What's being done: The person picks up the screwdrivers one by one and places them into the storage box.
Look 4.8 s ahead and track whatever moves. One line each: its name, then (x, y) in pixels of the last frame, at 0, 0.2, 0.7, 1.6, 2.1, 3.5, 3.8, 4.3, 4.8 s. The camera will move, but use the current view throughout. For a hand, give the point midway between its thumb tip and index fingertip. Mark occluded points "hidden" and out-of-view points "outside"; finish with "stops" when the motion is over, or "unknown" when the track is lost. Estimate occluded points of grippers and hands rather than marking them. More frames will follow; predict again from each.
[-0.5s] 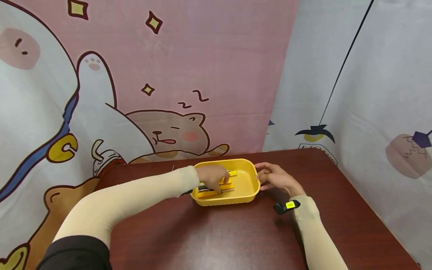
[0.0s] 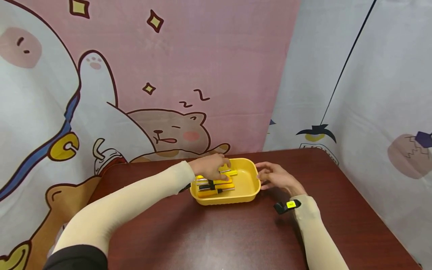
left hand: (235, 174) (233, 168) (223, 156) (197, 151) (185, 160) (177, 175) (177, 176) (177, 175) (179, 172)

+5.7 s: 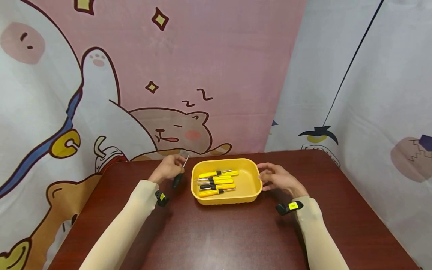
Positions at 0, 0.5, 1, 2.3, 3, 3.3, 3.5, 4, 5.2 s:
dark green-handled screwdriver: (180, 175) (182, 173) (187, 171) (206, 172) (213, 182) (219, 186) (221, 187) (225, 189) (229, 193)
left hand: (189, 166) (193, 164) (199, 163) (219, 164) (231, 173) (237, 180) (240, 182) (243, 187) (247, 192)

